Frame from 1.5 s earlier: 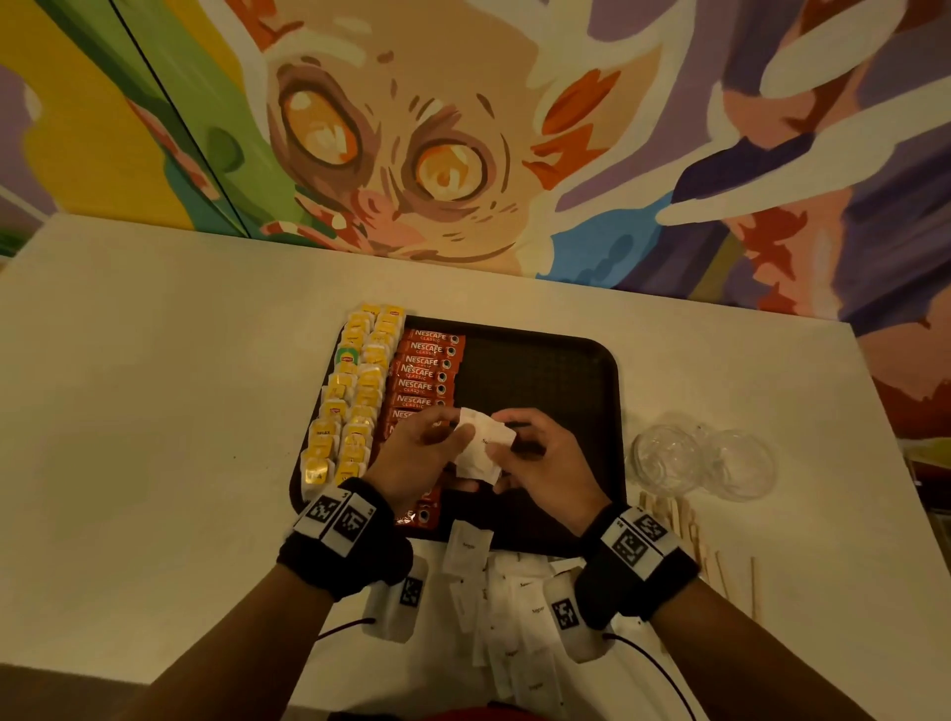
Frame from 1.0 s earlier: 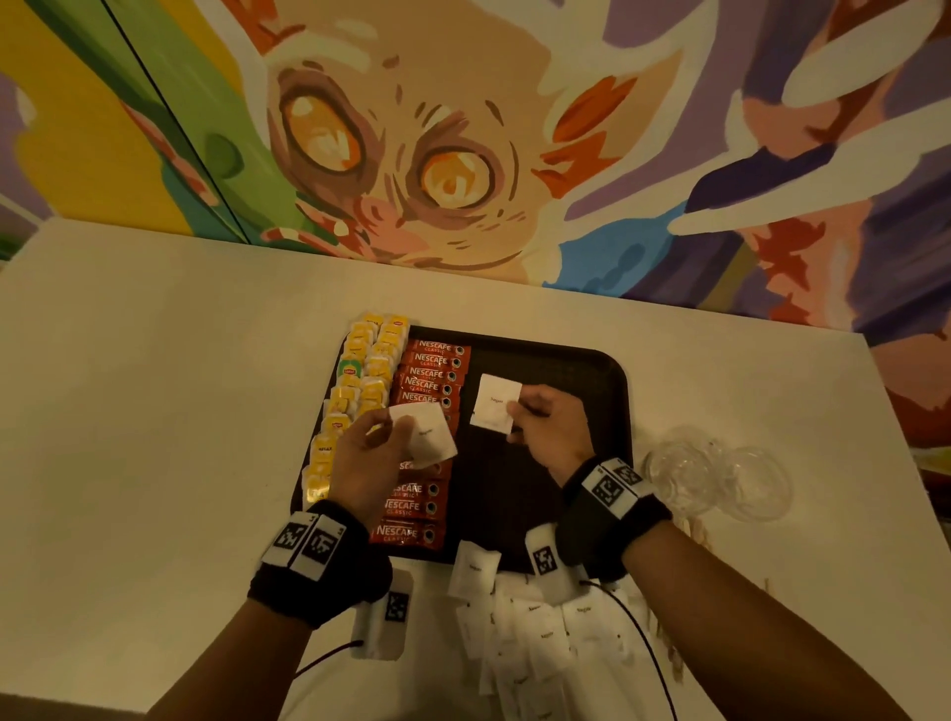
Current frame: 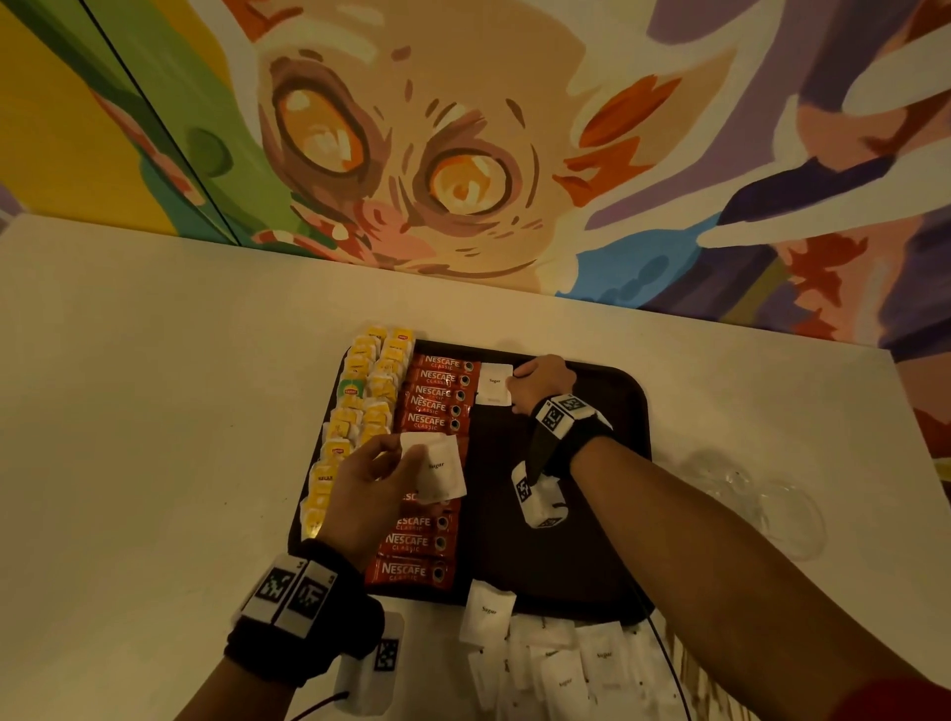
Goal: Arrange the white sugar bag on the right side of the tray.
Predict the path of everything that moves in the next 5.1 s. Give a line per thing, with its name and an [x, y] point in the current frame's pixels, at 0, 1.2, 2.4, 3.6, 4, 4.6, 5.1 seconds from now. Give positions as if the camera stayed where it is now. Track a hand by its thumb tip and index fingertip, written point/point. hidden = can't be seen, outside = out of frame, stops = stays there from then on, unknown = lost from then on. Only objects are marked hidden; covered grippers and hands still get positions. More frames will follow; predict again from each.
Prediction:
white sugar packet: hidden [507, 406] [528, 388] stops
white sugar packets: [434, 467] [436, 451] [443, 517] [451, 500] [475, 435] [489, 423] [492, 426]
white sugar packet: hidden hidden hidden [513, 510] [528, 438] [524, 430] [523, 430]
left hand: [419, 447]/[418, 442] [428, 436]/[428, 432] [458, 490]/[458, 490] [450, 473]/[448, 472] [469, 417]/[461, 403] [483, 409]/[474, 406] [485, 456]/[506, 424]
right hand: [508, 383]/[512, 376] [516, 415]/[516, 402] [538, 416]/[548, 413] [522, 504]/[526, 494] [538, 441]/[540, 413] [534, 425]/[546, 414] [531, 448]/[533, 416]

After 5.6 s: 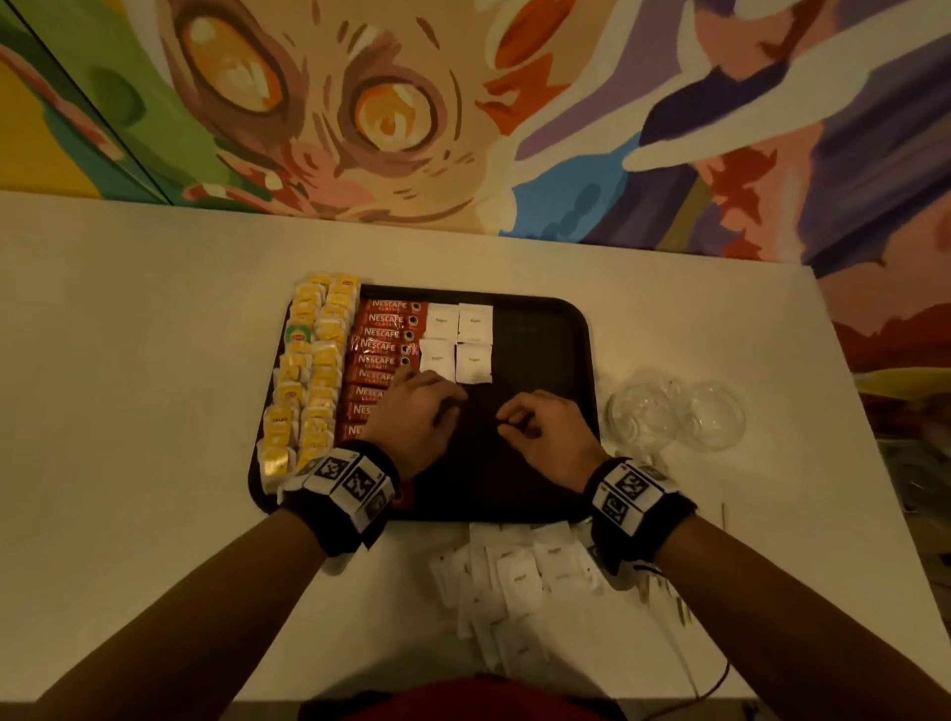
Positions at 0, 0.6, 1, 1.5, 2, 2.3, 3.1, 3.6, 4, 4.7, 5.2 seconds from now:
white sugar packet: hidden hidden hidden hidden [527, 571] [512, 526] [440, 407] [432, 406] stops
white sugar packet: hidden hidden hidden hidden hidden hidden hidden hidden hidden [428, 437] [477, 402]
white sugar packets: hidden hidden [498, 548] [466, 527] [429, 507] [439, 474] [359, 418] [354, 417] [372, 438] [373, 425] [370, 431]
left hand: [457, 405]/[466, 391] [503, 559]/[468, 558] [491, 542]/[480, 541] [444, 511]/[441, 501] [424, 464]/[445, 479] [482, 472]/[479, 479] [390, 396]/[394, 397] [391, 402]/[392, 397] [368, 385]/[403, 401] [400, 414]/[414, 418] [397, 417]/[405, 420]
right hand: [501, 429]/[495, 418] [520, 583]/[507, 534] [517, 586]/[512, 551] [524, 594]/[536, 525] [510, 548]/[508, 540] [503, 484]/[492, 467] [452, 412]/[460, 405] [438, 418]/[454, 424] [392, 431]/[402, 427] [436, 442]/[434, 430] [482, 402]/[494, 397]

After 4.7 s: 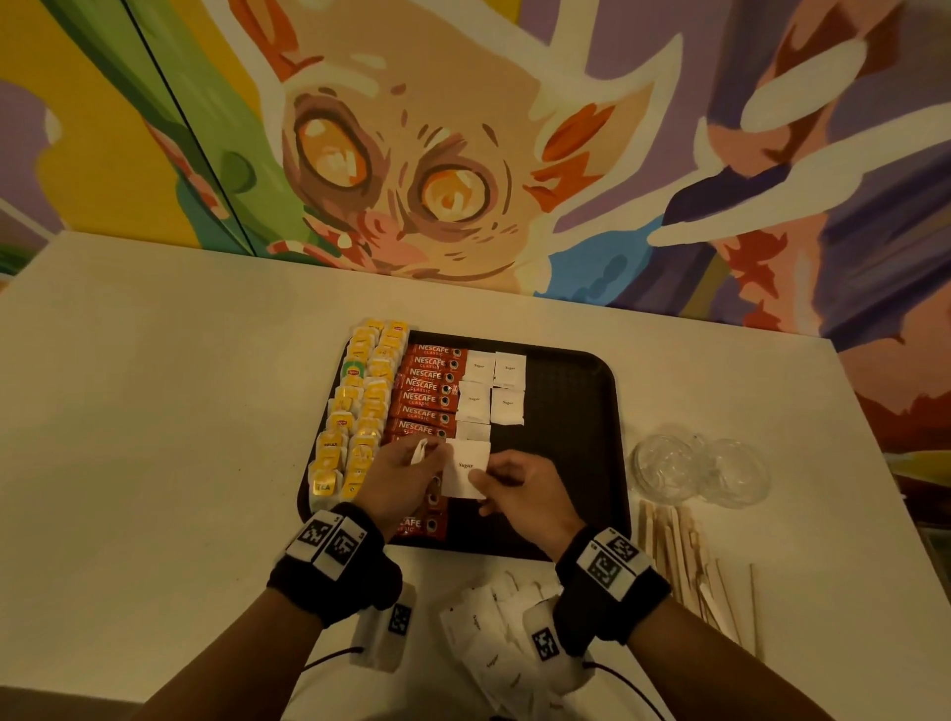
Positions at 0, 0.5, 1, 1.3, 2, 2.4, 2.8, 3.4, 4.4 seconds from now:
white sugar packet: [467, 467] [509, 444] stops
white sugar packets: [419, 450] [415, 457] [427, 476] [433, 459] [417, 472] [449, 478] [469, 487] stops
white sugar packet: hidden hidden hidden hidden [468, 479] [500, 484] [510, 495] [501, 492] [501, 492]
left hand: [444, 442]/[456, 448] [440, 446]/[447, 449] [432, 430]/[444, 434] [441, 458]/[455, 452] [436, 445]/[439, 438] [448, 469]/[453, 442] [472, 478]/[461, 453] [479, 483]/[466, 452] [478, 495]/[473, 468]
right hand: [473, 474]/[471, 463] [514, 444]/[525, 441] [496, 442]/[503, 444] [445, 480]/[452, 469] [480, 477]/[485, 468] [508, 484]/[510, 469] [523, 491]/[531, 483] [510, 490]/[520, 484] [519, 492]/[523, 486]

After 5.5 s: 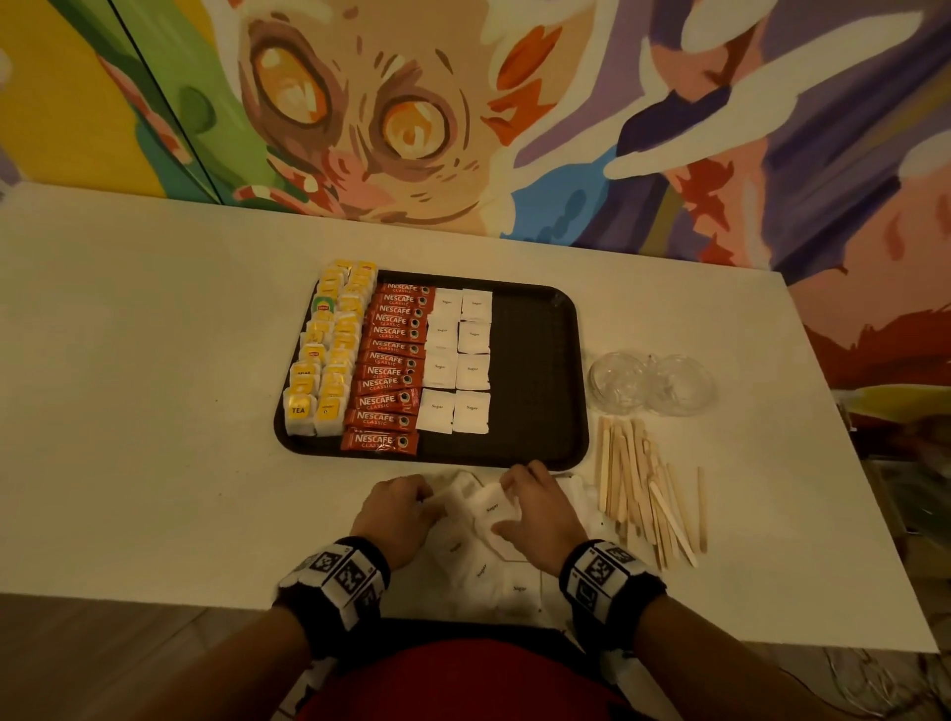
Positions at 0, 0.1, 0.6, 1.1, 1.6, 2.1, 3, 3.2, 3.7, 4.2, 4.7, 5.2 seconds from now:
white sugar packet: [450, 497] [450, 492] [428, 420] [432, 435] stops
white sugar packet: [493, 507] [491, 503] [481, 431] [473, 436] stops
bunch of white sugar packets: hidden hidden hidden hidden hidden [463, 532] [474, 505] [472, 507] [449, 471] [448, 451] [430, 404] [435, 372]
small stack of white sugar packets: hidden hidden hidden hidden hidden hidden hidden [520, 586] [521, 569] [508, 458] [475, 423] hidden
left hand: [443, 501]/[437, 496] [441, 493]/[436, 494] [415, 418]/[416, 415] [423, 421]/[418, 422] [427, 428]/[413, 417] [441, 489]/[436, 474] [469, 509]/[458, 482] [456, 501]/[454, 494] [441, 474]/[446, 461] [439, 452]/[441, 434] [428, 390]/[429, 374] [443, 369]/[435, 342]
right hand: [489, 525]/[498, 485] [490, 513]/[497, 488] [486, 427]/[485, 417] [476, 422]/[472, 408] [472, 423]/[469, 404] [462, 484]/[472, 462] [480, 515]/[480, 502] [480, 530]/[490, 486] [509, 592]/[508, 539] [498, 456]/[493, 443] [452, 412]/[460, 400] [443, 372]/[448, 371]

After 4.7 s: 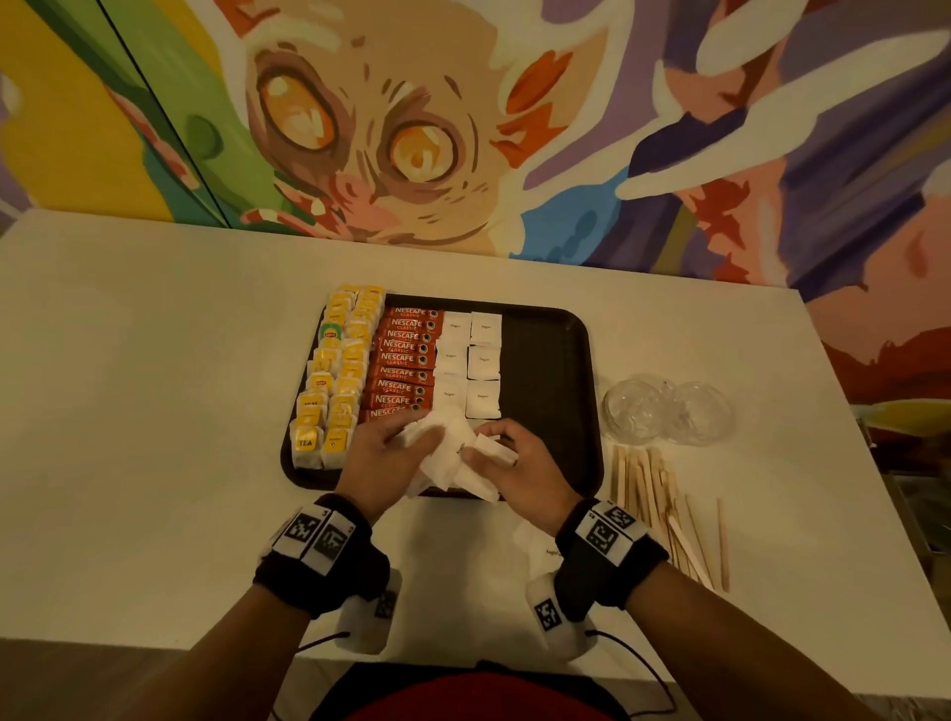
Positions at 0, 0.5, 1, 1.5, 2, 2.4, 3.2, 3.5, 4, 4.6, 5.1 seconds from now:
bunch of white sugar packets: [441, 443] [446, 408] [398, 356] [394, 345] [390, 344] [395, 347] [403, 329] [407, 333] [414, 338] [395, 353] [392, 356]
white sugar packet: hidden hidden [474, 355] [462, 322] stops
left hand: [438, 426]/[440, 410] [454, 404]/[445, 375] [413, 355]/[399, 344] [416, 343]/[396, 338] [412, 341]/[396, 340] [408, 346]/[399, 339] [419, 339]/[421, 322] [425, 339]/[425, 335] [439, 350]/[425, 350] [398, 363]/[408, 353] [397, 361]/[391, 349]
right hand: [464, 448]/[471, 435] [454, 406]/[458, 403] [475, 351]/[491, 329] [480, 312]/[484, 307] [465, 321]/[475, 318] [471, 314]/[480, 315] [496, 324]/[501, 322] [497, 324]/[505, 325] [449, 319]/[451, 332] [460, 347]/[465, 346] [456, 352]/[464, 352]

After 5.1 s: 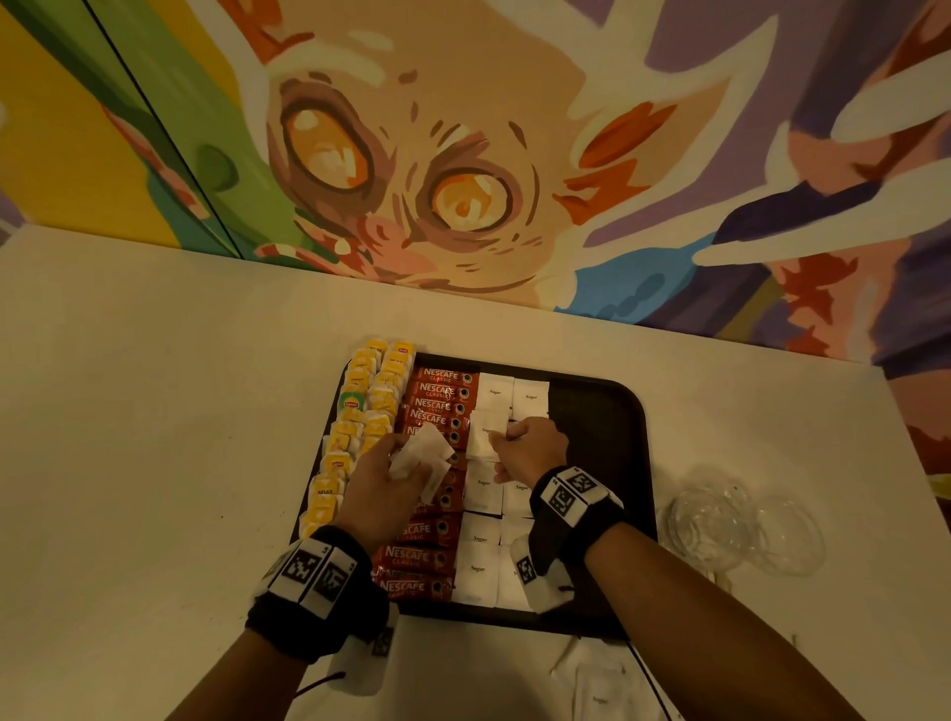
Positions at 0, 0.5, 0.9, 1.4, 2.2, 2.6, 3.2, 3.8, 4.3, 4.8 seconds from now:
bunch of white sugar packets: [423, 458] [436, 460] [432, 470] [423, 473] [442, 453] [492, 432] [498, 439] [462, 428] [454, 429] [515, 557]
white sugar packet: hidden hidden [464, 455] [483, 491] [486, 488] [486, 488] [486, 488] [486, 488] [486, 488] hidden
left hand: [428, 458]/[421, 439] [442, 463]/[444, 445] [444, 468]/[450, 442] [433, 466]/[449, 456] [448, 451]/[460, 459] [489, 424]/[476, 422] [488, 428]/[484, 434] [468, 426]/[469, 442] [472, 444]/[470, 416] [519, 544]/[537, 529]
right hand: [493, 433]/[502, 433] [484, 424]/[492, 433] [477, 453]/[473, 446] [492, 467]/[477, 460] [545, 453]/[544, 447] [552, 440]/[558, 435] [547, 449]/[552, 444] [542, 445]/[548, 442] [552, 449]/[560, 455] [605, 652]/[606, 632]

